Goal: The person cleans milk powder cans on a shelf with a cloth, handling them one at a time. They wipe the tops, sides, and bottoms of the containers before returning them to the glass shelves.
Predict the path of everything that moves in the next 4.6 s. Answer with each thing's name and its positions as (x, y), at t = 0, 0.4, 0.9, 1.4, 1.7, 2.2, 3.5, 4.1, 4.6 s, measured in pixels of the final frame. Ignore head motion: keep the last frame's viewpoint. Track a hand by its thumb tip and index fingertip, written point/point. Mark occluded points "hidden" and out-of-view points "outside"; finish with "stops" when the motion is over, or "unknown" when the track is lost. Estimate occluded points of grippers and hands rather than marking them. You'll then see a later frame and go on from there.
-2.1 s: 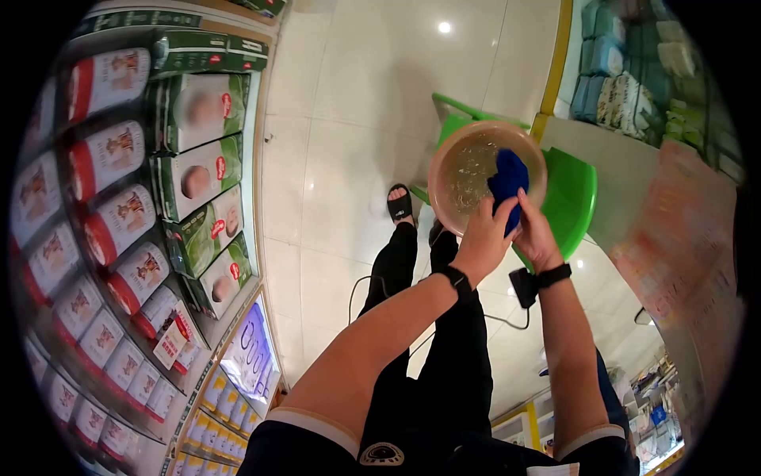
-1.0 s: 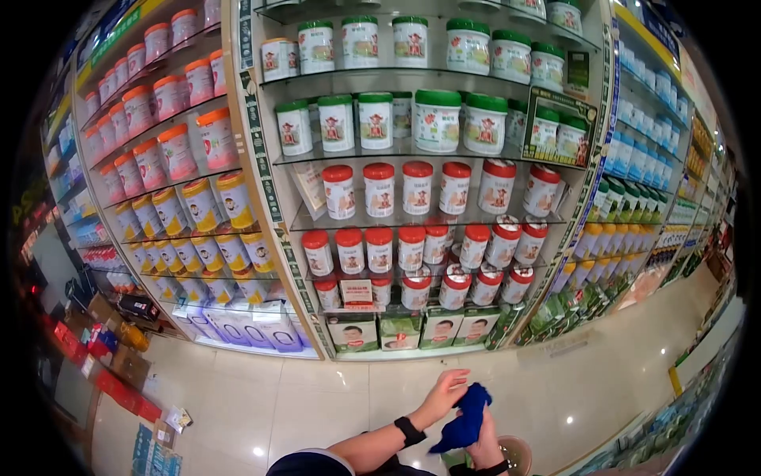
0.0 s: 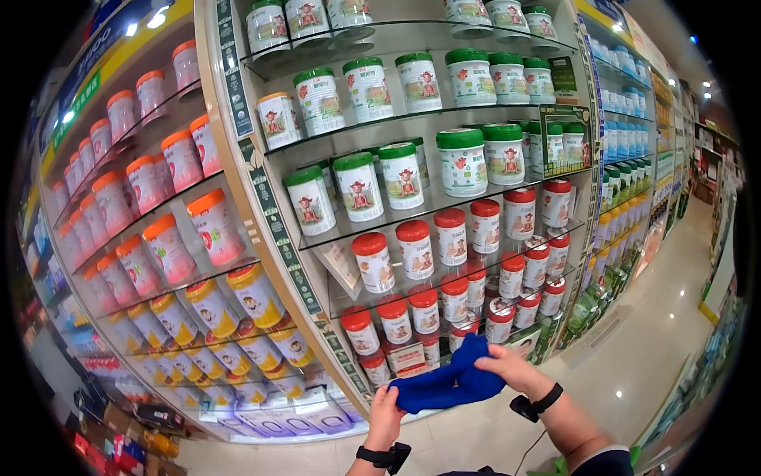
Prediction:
blue cleaning cloth: (449, 382) (434, 370) (433, 412) (422, 406) (425, 400) (440, 407) (422, 339) (495, 291) (512, 214)
left hand: (394, 386)/(401, 384) (391, 376)/(393, 374) (450, 376)/(441, 354) (427, 364)/(436, 353) (417, 365)/(421, 354) (421, 371)/(416, 368) (426, 341)/(416, 311) (475, 288)/(485, 308) (508, 198)/(516, 217)
right hand: (476, 361)/(468, 355) (463, 335)/(458, 332) (446, 358)/(432, 369) (436, 396)/(441, 382) (433, 380)/(434, 372) (438, 377)/(444, 380) (439, 331)/(420, 331) (514, 281)/(492, 282) (521, 207)/(505, 201)

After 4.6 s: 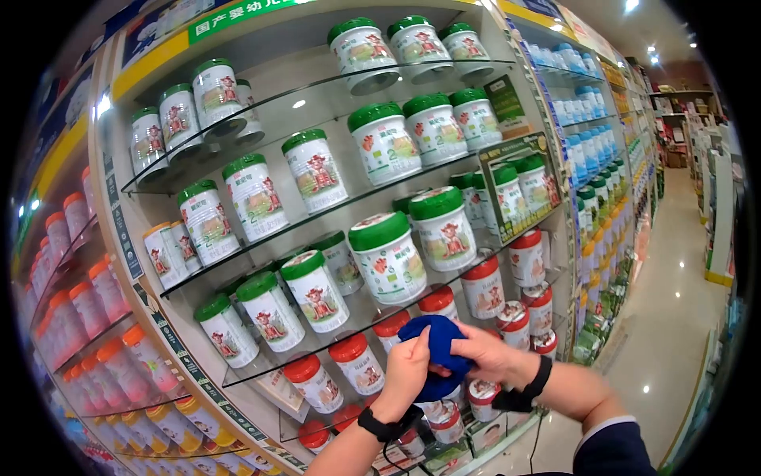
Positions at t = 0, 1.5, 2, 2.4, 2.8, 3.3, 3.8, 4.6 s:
blue cleaning cloth: (436, 351) (291, 114) (314, 103) (303, 106) (292, 102) (288, 84) (460, 202) (391, 214)
left hand: (428, 328)/(445, 349) (279, 251)/(261, 236) (279, 251)/(260, 236) (277, 251)/(260, 235) (275, 252)/(259, 236) (275, 253)/(260, 236) (303, 252)/(279, 229) (331, 250)/(320, 230)
right hand: (445, 343)/(426, 331) (308, 85)/(287, 104) (343, 77)/(323, 71) (276, 88)/(292, 89) (275, 91)/(280, 88) (293, 49)/(287, 53) (434, 165)/(426, 165) (387, 191)/(368, 173)

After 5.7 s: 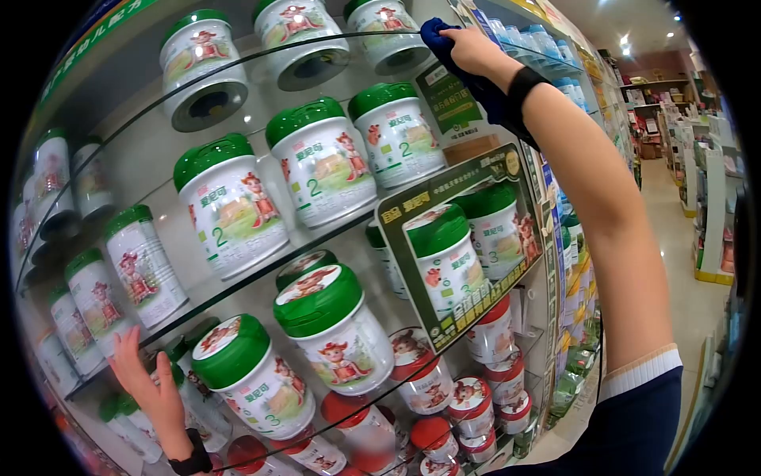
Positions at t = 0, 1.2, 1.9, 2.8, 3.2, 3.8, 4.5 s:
blue cleaning cloth: (473, 74) (180, 287) (174, 341) (416, 456) (403, 463) outside outside
white milk powder can with green lid: (145, 267) (145, 267) (145, 267) (145, 265) (106, 269) outside outside
left hand: (158, 354)/(134, 330) (144, 440)/(131, 424) (89, 356)/(85, 327) (145, 254)/(145, 259) (91, 239)/(108, 243) outside/(126, 462) unknown
right hand: (454, 45)/(438, 31) (159, 271)/(148, 253) (136, 328)/(158, 307) (433, 428)/(412, 430) (402, 434)/(381, 433) outside outside

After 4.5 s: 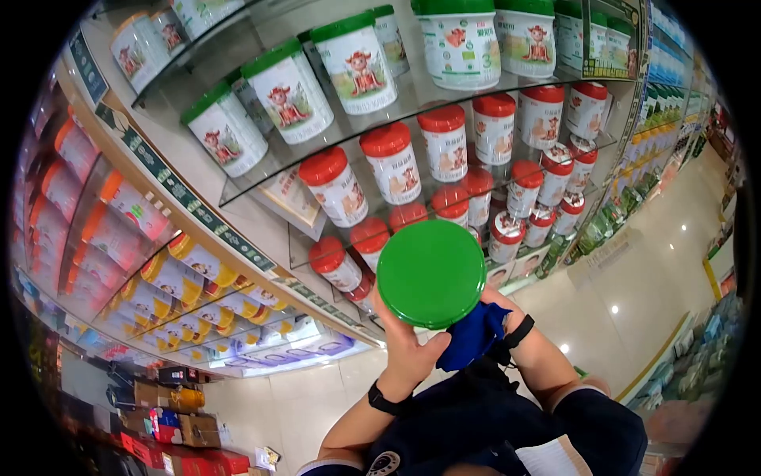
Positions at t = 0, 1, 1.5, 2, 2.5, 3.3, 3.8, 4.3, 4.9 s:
blue cleaning cloth: (473, 334) (456, 302) (380, 310) (451, 322) (428, 362) (442, 364) (452, 360) (441, 351) (500, 168)
white milk powder can with green lid: (430, 276) (423, 325) (394, 321) (359, 289) (373, 296) (403, 295) (418, 288) (396, 286) (337, 271)
left hand: (449, 332)/(386, 279) (440, 363)/(388, 302) (421, 345)/(387, 292) (345, 278)/(335, 255) (358, 281)/(350, 260) (354, 286)/(364, 267) (379, 279)/(380, 265) (363, 287)/(341, 250) (328, 287)/(297, 247)
right hand: (462, 287)/(446, 264) (460, 279)/(434, 261) (411, 345)/(379, 341) (461, 289)/(448, 286) (427, 333)/(419, 301) (453, 324)/(430, 317) (476, 302)/(442, 308) (436, 320)/(416, 308) (480, 160)/(457, 128)

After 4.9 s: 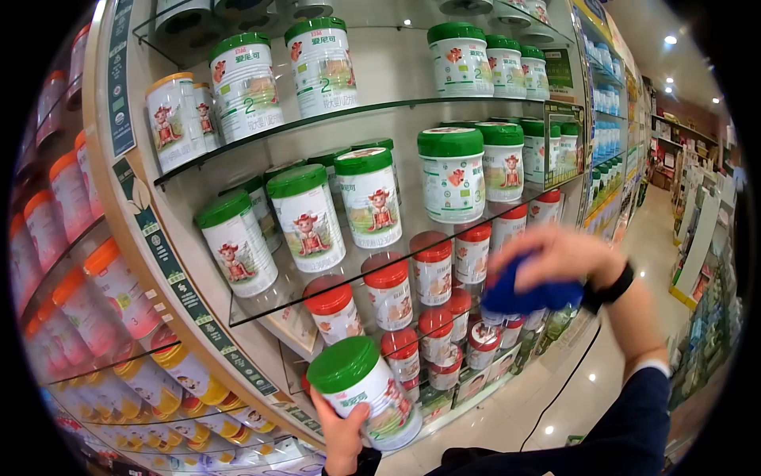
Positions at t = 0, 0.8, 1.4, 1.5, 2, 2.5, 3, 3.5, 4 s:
blue cleaning cloth: (529, 289) (406, 98) (404, 96) (420, 101) (445, 97) (472, 108) (504, 300) (542, 318) (555, 299)
white milk powder can with green lid: (366, 393) (351, 369) (376, 366) (378, 369) (368, 381) (371, 406) (334, 336) (394, 39) (374, 58)
left hand: (365, 407)/(323, 373) (357, 382)/(319, 366) (377, 380)/(339, 355) (379, 382)/(342, 356) (370, 391)/(332, 370) (370, 414)/(325, 393) (349, 354)/(273, 308) (447, 8)/(389, 6) (420, 36)/(364, 29)
right hand: (518, 287)/(494, 265) (384, 101)/(386, 99) (425, 95)/(410, 92) (439, 89)/(421, 87) (407, 94)/(414, 90) (441, 97)/(444, 82) (516, 250)/(486, 265) (548, 281)/(526, 291) (559, 269)/(540, 274)

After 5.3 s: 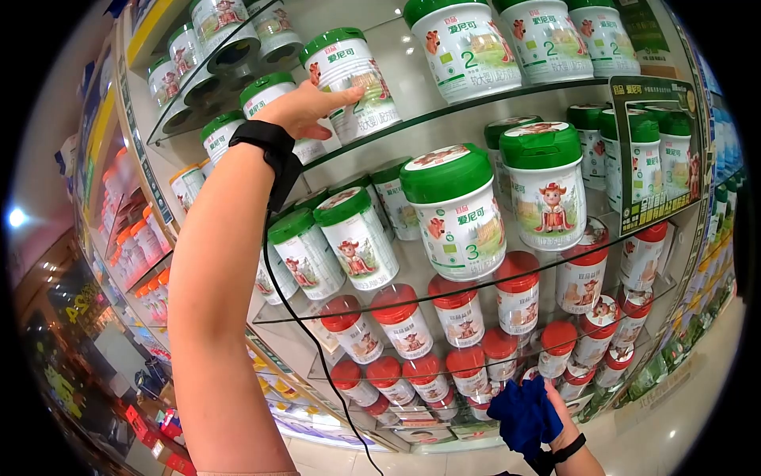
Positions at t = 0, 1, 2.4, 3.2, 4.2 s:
blue cleaning cloth: (526, 415) (502, 423) (270, 403) (264, 410) (276, 435)
white milk powder can with green lid: (274, 101) (287, 123) hidden (270, 395) (289, 402)
left hand: (358, 89)/(335, 93) (291, 114)/(277, 121) (317, 446)/(302, 410) (231, 400)/(245, 384) (273, 433)/(268, 406)
right hand: (547, 378)/(514, 384) (522, 388)/(491, 390) (284, 436)/(252, 409) (262, 429)/(265, 405) (276, 460)/(247, 430)

